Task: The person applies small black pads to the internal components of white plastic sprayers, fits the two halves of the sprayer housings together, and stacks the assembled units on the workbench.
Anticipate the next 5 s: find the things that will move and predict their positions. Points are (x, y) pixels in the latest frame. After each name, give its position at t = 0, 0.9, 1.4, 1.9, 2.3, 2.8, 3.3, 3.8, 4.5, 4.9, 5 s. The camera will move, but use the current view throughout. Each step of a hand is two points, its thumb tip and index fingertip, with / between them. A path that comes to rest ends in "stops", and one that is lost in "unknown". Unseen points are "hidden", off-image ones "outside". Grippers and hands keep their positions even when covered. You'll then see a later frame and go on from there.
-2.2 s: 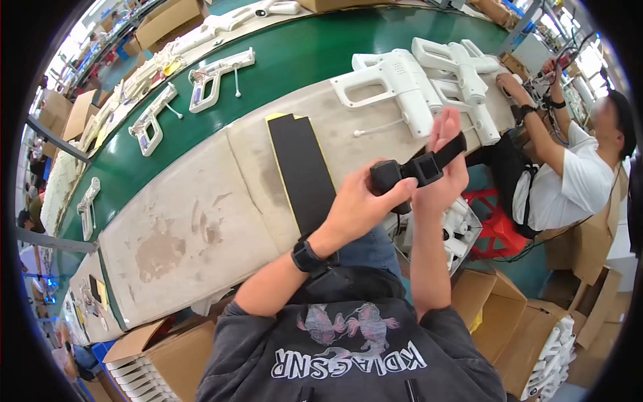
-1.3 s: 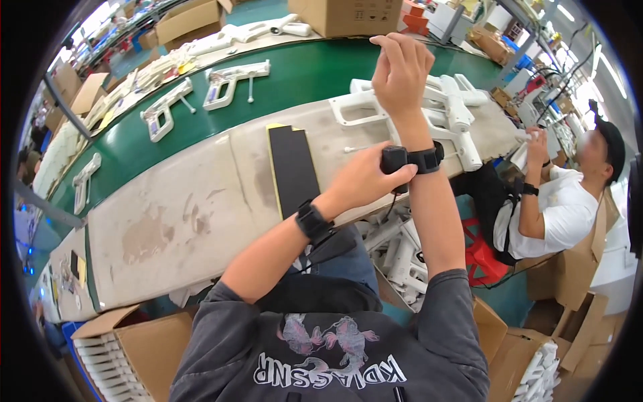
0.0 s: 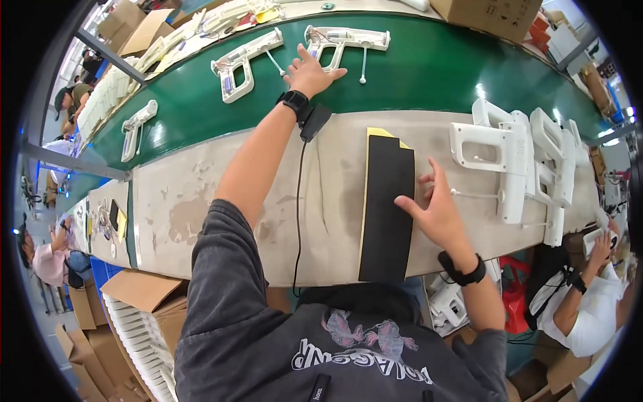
black foam pad sheet with yellow backing: (387, 206) (418, 213) (343, 139) (377, 175) (374, 206) (370, 246) (365, 244) (374, 240) (387, 277) (386, 261) (390, 261)
white sprayer half with motor and battery: (340, 43) (378, 89) (567, 292) stops
small black foam pad: hidden hidden hidden hidden (392, 173) (426, 123) (379, 107) (417, 105) stops
small black foam pad: hidden hidden hidden hidden hidden (364, 214) (350, 203) (362, 210) (410, 133) (384, 154) (384, 154)
left hand: (343, 74)/(297, 47) (361, 137)/(313, 114) (260, 145)/(212, 136) (380, 202)/(380, 178) (377, 231)/(378, 190) (360, 276)/(372, 233) (363, 260)/(364, 220) (374, 250)/(375, 215) (382, 286)/(399, 247) (386, 267)/(391, 227) (390, 266)/(397, 227)
right hand: (399, 202)/(429, 161) (437, 234)/(430, 222) (373, 133)/(354, 122) (399, 222)/(388, 202) (403, 189)/(393, 163) (427, 134)/(428, 119) (378, 116)/(377, 101) (376, 222)/(370, 205) (417, 153)/(405, 138) (402, 153)/(382, 150) (401, 155)/(380, 152)

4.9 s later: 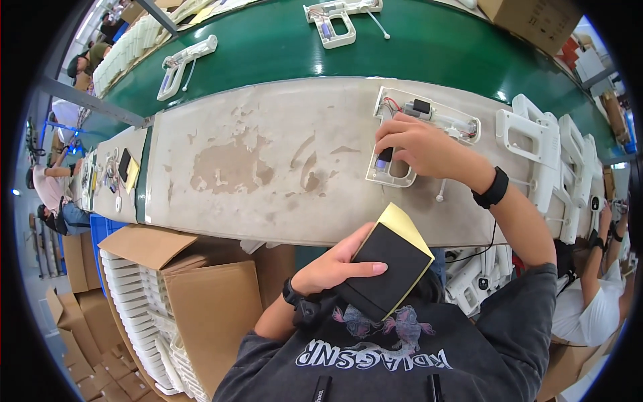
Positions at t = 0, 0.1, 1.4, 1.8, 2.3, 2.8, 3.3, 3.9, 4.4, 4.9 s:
black foam pad sheet with yellow backing: (387, 261) (390, 261) (516, 378) stops
white sprayer half with motor and battery: (414, 119) (414, 119) (414, 119) (414, 119) (414, 119) (414, 119) (414, 119) (549, 288) (548, 278) (552, 255)
white sprayer cover half: hidden hidden (295, 139) (284, 144) (580, 88) (589, 294) (576, 295) (578, 296) (573, 291) (575, 291)
small black foam pad: (385, 154) (385, 154) (553, 280) (553, 280) (553, 280) hidden hidden hidden hidden hidden
left hand: (387, 266)/(392, 227) (391, 266)/(398, 227) (299, 157)/(277, 148) (264, 142)/(259, 136) (571, 156)/(540, 169) (569, 272)/(562, 279) (573, 275)/(593, 260) (575, 274)/(593, 261) (569, 274)/(586, 259) (583, 268)/(592, 257)
right hand: (403, 153)/(383, 149) (402, 155)/(381, 152) (559, 366)/(571, 356) (572, 351)/(581, 340) unknown

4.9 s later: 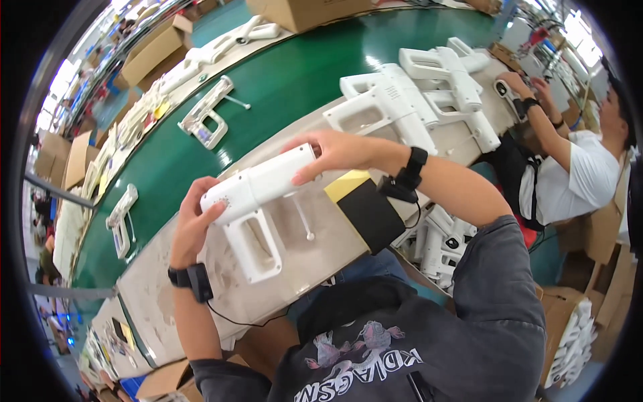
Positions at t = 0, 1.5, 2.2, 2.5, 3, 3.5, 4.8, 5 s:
black foam pad sheet with yellow backing: (367, 209) (367, 209) (367, 209) (367, 209) (356, 212) (361, 212) (314, 296) (295, 308)
white sprayer half with motor and battery: (206, 112) (206, 112) (206, 112) (206, 112) (220, 98) (220, 182) (238, 226) (238, 226)
white sprayer cover half: (251, 195) (419, 63) (410, 69) stops
small black foam pad: hidden hidden hidden hidden hidden hidden (320, 289) (295, 249)
left hand: (222, 204)/(220, 182) (333, 146)/(308, 131) (343, 152)/(312, 134) (261, 115)/(222, 113) (235, 105)/(195, 111) (240, 218)/(188, 209) (308, 322)/(303, 312) (295, 332)/(293, 307)
right hand: (298, 181)/(289, 152) (433, 92)/(450, 93) (441, 114)/(458, 89) (425, 163)/(422, 132) (355, 245)/(376, 192) (367, 233)/(370, 181) (322, 295)/(306, 286) (294, 249)/(284, 238)

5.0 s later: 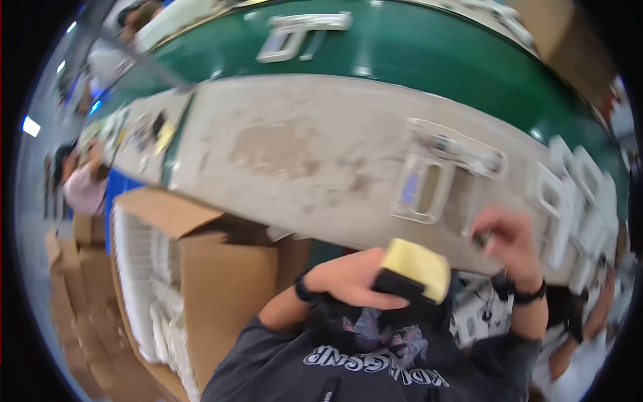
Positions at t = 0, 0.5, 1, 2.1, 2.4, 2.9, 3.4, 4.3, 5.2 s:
black foam pad sheet with yellow backing: (412, 273) (397, 263) (398, 253) (342, 229) (334, 224) (313, 162) (346, 132) stops
white sprayer cover half: hidden hidden hidden hidden hidden hidden hidden (186, 289) (105, 259)
small black foam pad: (481, 238) (466, 145) (457, 146) stops
small black foam pad: hidden hidden hidden (428, 185) (417, 189) stops
left hand: (405, 300)/(428, 278) (401, 278)/(413, 250) (408, 262)/(415, 240) (338, 232)/(344, 200) (329, 222)/(334, 194) (307, 132)/(306, 105) (266, 65)/(245, 64) (185, 277)/(176, 297) (90, 282)/(88, 268)
right hand: (487, 240)/(484, 221) (464, 154)/(466, 141) (461, 175)/(460, 156) (440, 198)/(423, 182) (433, 201)/(411, 186) (484, 192)/(461, 174) (502, 211)/(491, 200) (496, 218)/(491, 204) (516, 233)/(508, 214)

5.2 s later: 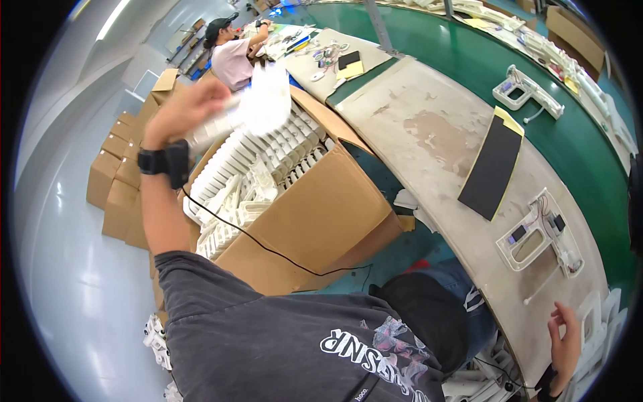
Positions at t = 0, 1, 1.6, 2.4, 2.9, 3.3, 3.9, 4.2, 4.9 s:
white sprayer half with motor and battery: (540, 233) (540, 233) (540, 233) (545, 239) (540, 236) (539, 238) (587, 297) (596, 343) hidden
white sprayer cover half: (253, 104) (564, 218) (553, 230) (553, 233) (550, 229) (548, 233) (598, 301) hidden hidden
left hand: (222, 106)/(230, 97) (531, 154)/(535, 146) (542, 212)/(561, 195) (543, 216)/(561, 200) (540, 216)/(557, 199) (533, 224)/(554, 209) (607, 269)/(621, 243) (609, 293)/(622, 270) (594, 225)/(603, 196)
right hand: (553, 327)/(558, 306) (581, 270)/(607, 244) (567, 273)/(586, 250) unknown

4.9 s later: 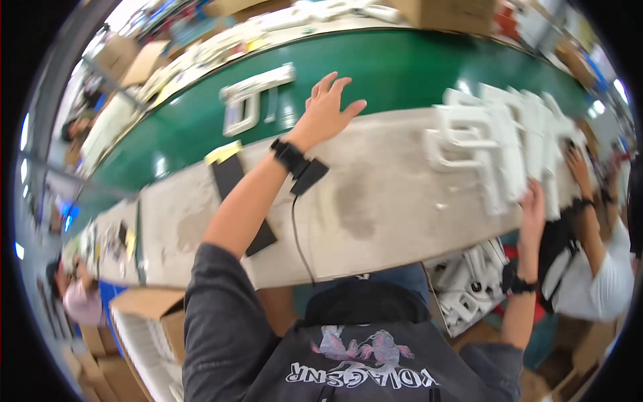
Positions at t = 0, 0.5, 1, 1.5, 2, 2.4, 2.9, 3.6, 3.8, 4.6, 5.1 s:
black foam pad sheet with yellow backing: (239, 196) (239, 196) (239, 196) (238, 202) (229, 248) (296, 290) (292, 283) (284, 278) (275, 277) (242, 272) (262, 287)
white sprayer half with motor and battery: (252, 93) (258, 87) (306, 161) (311, 197) stops
small black foam pad: hidden hidden hidden hidden (232, 207) (322, 261) (319, 175) (315, 174) (319, 175) (307, 182) (307, 182)
small black foam pad: hidden hidden hidden hidden hidden hidden hidden hidden hidden (298, 243) (299, 228)
left hand: (362, 109)/(346, 81) (263, 107)/(230, 100) (306, 196)/(269, 170) (260, 189)/(220, 179) (257, 268)/(237, 225) (317, 311)/(319, 263) (314, 307)/(311, 259) (311, 300)/(309, 254) unknown
right hand: (528, 192)/(531, 180) (535, 210)/(546, 193) (436, 232)/(426, 220) (403, 253)/(391, 239) (365, 242)/(349, 233) (332, 262)/(320, 251) (321, 182)/(316, 168) (317, 182)/(312, 170) (320, 182)/(316, 170) (313, 249)/(297, 235) (313, 238)/(293, 233)

